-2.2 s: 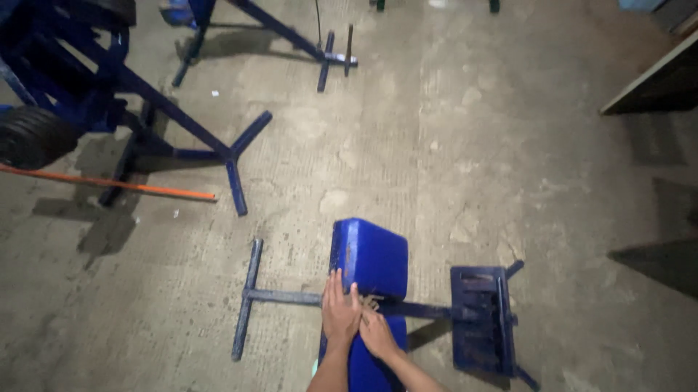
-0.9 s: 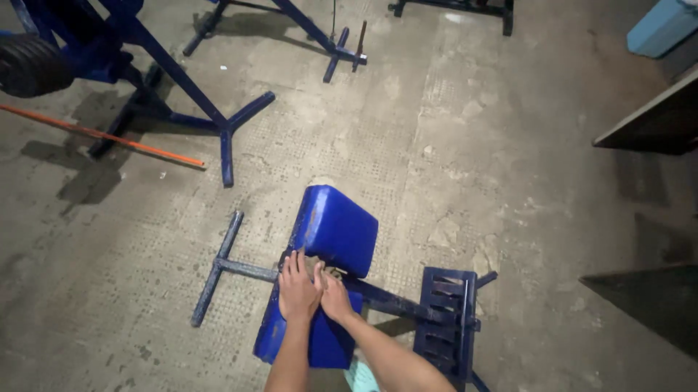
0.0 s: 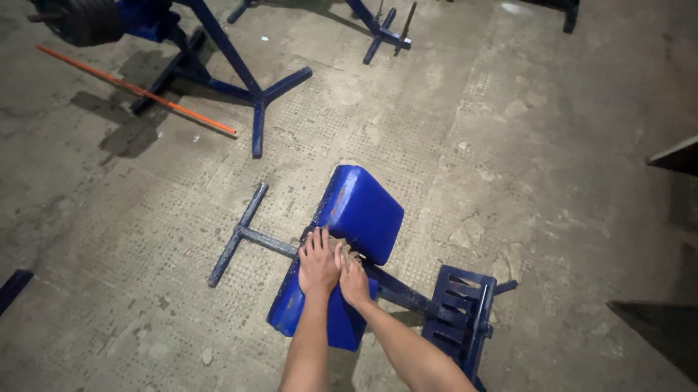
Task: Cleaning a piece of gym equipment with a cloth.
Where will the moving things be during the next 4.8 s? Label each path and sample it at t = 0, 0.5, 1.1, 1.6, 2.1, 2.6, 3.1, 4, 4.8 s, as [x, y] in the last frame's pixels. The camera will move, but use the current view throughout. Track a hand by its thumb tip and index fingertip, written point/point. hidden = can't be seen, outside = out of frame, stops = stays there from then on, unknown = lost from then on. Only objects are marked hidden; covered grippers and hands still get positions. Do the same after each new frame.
brownish-grey cleaning cloth: [345, 249] [345, 248] [349, 253] [364, 263] [372, 272] [396, 272] [378, 278] [411, 299] [410, 296]
left hand: [338, 245]/[322, 228] [339, 245]/[322, 228] [338, 245]/[316, 231] [381, 286]/[376, 272] [400, 308]/[394, 300] [380, 307]/[376, 300] [366, 289]/[366, 288] [411, 308]/[388, 298] [397, 309]/[386, 297]
right hand: [343, 258]/[344, 253] [343, 256]/[341, 247] [351, 264]/[348, 262] [365, 295]/[359, 276] [376, 284]/[373, 278] [397, 285]/[395, 276] [383, 290]/[385, 277] [413, 311]/[413, 302] [409, 309]/[410, 295]

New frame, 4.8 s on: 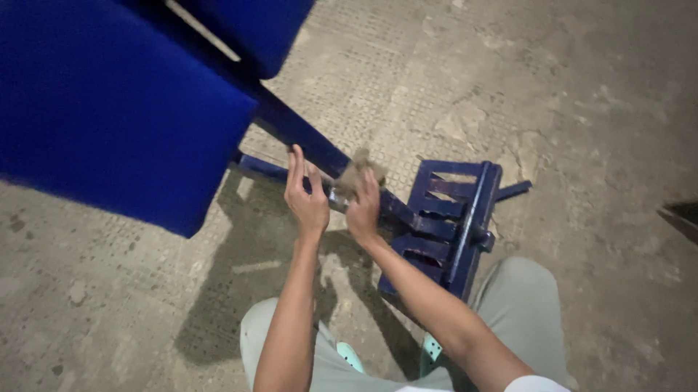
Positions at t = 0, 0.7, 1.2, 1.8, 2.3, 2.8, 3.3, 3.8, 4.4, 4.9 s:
brownish-grey cleaning cloth: [358, 174] [272, 120] [335, 165] [398, 206] [406, 205] [451, 230] [471, 204] [472, 179] [467, 239] [491, 178]
left hand: [313, 166]/[293, 144] [275, 159]/[261, 151] [334, 179]/[320, 174] [408, 210]/[405, 203] [406, 196]/[403, 199] [407, 175]/[427, 183] [458, 214]/[459, 202] [452, 208]/[452, 195] [447, 236]/[453, 234] [424, 211]/[432, 209]
right hand: [356, 196]/[357, 172] [277, 158]/[259, 137] [334, 195]/[323, 180] [388, 221]/[399, 201] [400, 200]/[403, 198] [442, 251]/[439, 235] [455, 221]/[472, 195] [467, 187]/[500, 169] [442, 265]/[482, 236] [465, 193]/[495, 167]

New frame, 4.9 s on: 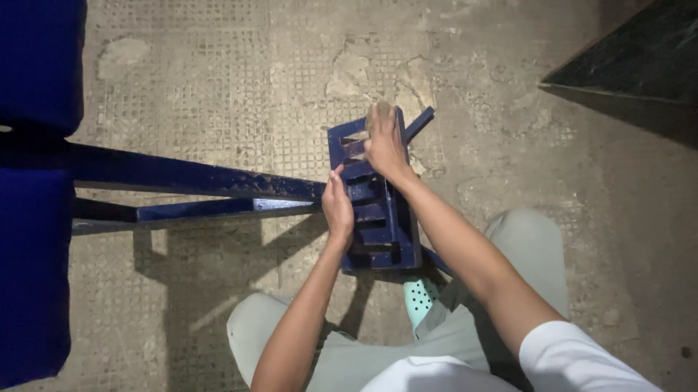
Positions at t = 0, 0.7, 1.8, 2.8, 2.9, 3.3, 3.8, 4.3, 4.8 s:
brownish-grey cleaning cloth: [381, 115] [384, 210] [374, 117] [377, 168] [372, 195] [400, 205] [378, 159] [379, 158] [394, 174]
left hand: [333, 175]/[342, 169] [344, 172]/[355, 169] [359, 132]/[348, 135] [361, 174]/[362, 182] [360, 195]/[362, 200] [347, 201]/[348, 202] [386, 184]/[384, 160] [370, 172]/[370, 153] [354, 168]/[351, 158]
right hand: [365, 139]/[379, 103] [378, 240]/[388, 197] [366, 140]/[383, 101] [368, 202]/[380, 166] [366, 217]/[377, 186] [418, 203]/[413, 195] [380, 181]/[381, 158] [385, 165]/[379, 150] [393, 193]/[390, 174]

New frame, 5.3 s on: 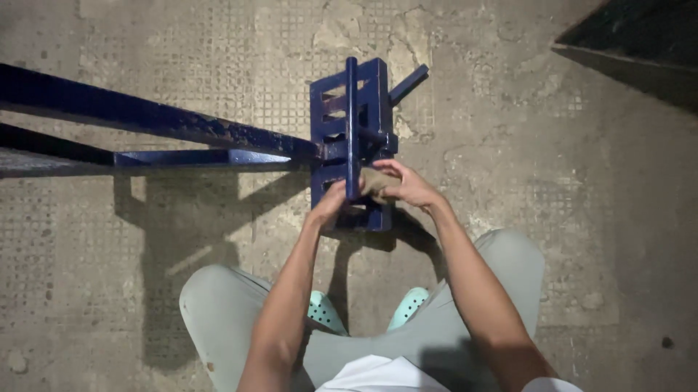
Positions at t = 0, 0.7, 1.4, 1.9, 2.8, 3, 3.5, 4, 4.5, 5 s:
brownish-grey cleaning cloth: [376, 183] [325, 155] [363, 158] [379, 171] [328, 179] [313, 203] [379, 198] [346, 207] [321, 206] [347, 217]
left hand: [357, 184]/[365, 185] [335, 163]/[326, 152] [381, 169]/[367, 152] [385, 181]/[374, 161] [339, 191]/[319, 172] [320, 214]/[307, 201] [396, 217]/[399, 210] [316, 203]/[326, 209] [336, 210]/[329, 207] [371, 215]/[373, 225]
right hand: [382, 194]/[373, 166] [389, 165]/[390, 144] [390, 169]/[390, 157] [391, 161]/[390, 161] [387, 158]/[391, 158] [385, 159]/[387, 161] [382, 154]/[385, 158] [380, 167]/[379, 162] [375, 163]/[381, 157] [390, 167]/[383, 165]

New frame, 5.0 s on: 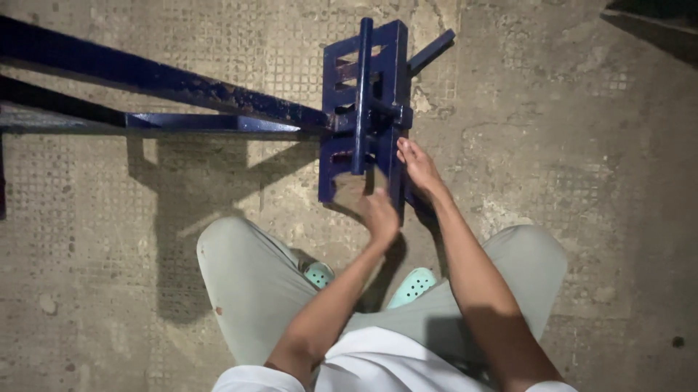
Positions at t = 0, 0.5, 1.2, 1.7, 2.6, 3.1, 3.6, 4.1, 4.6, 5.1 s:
brownish-grey cleaning cloth: [358, 192] [394, 131] [393, 139] [394, 167] [435, 84] [402, 58] [400, 5] [400, 33] [397, 29] [354, 79]
left hand: [383, 191]/[385, 201] [402, 140]/[397, 126] [399, 163]/[400, 139] [398, 193]/[398, 167] [404, 115]/[397, 109] [411, 109]/[410, 112] [426, 92]/[385, 66] [426, 101]/[394, 68] [315, 86]/[302, 67] [322, 86]/[312, 59]
right hand: [407, 142]/[400, 138] [413, 137]/[418, 132] [436, 133]/[435, 129] [420, 142]/[419, 140] [435, 80]/[437, 73] [394, 76]/[405, 50] [389, 37]/[387, 9] [397, 69]/[391, 41] [394, 73]/[388, 44] [366, 94]/[345, 83]

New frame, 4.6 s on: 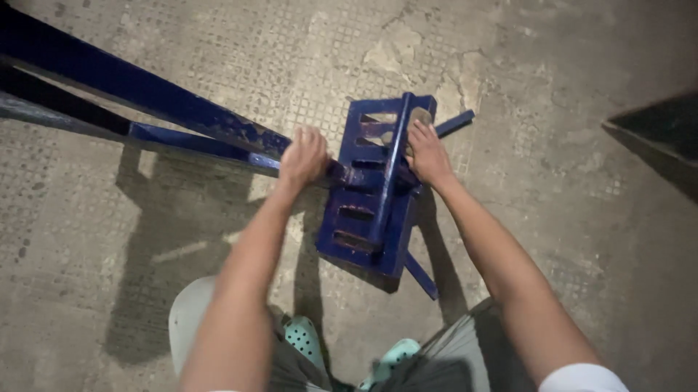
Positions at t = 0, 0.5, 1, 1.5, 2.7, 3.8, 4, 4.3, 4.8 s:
brownish-grey cleaning cloth: [419, 119] [366, 151] [349, 121] [346, 137] [424, 159] [365, 188] [359, 187] [393, 179] [411, 147]
right hand: [407, 157]/[407, 130] [375, 167]/[357, 152] [354, 132]/[349, 114] [358, 143]/[347, 129] [422, 169]/[411, 160] [377, 185]/[360, 183] [366, 189]/[358, 186] [408, 189]/[391, 179] [429, 159]/[416, 145]

